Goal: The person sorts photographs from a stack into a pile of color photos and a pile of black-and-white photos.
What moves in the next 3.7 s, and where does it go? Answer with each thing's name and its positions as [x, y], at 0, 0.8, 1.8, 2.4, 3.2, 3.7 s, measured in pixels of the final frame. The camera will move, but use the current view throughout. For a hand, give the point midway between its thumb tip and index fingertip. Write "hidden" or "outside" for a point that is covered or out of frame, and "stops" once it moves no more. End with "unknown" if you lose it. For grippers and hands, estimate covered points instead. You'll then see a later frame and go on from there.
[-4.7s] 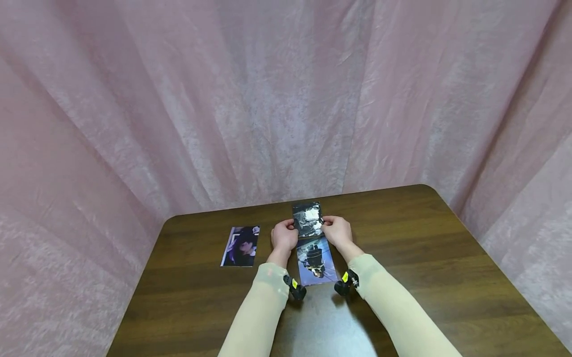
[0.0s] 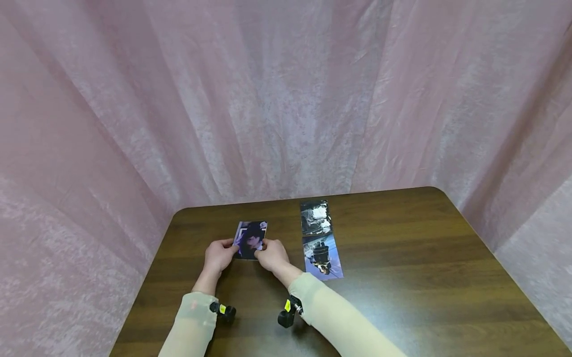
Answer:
right hand: [257, 246] [259, 248] [261, 241] [259, 240] [261, 242] [270, 239]

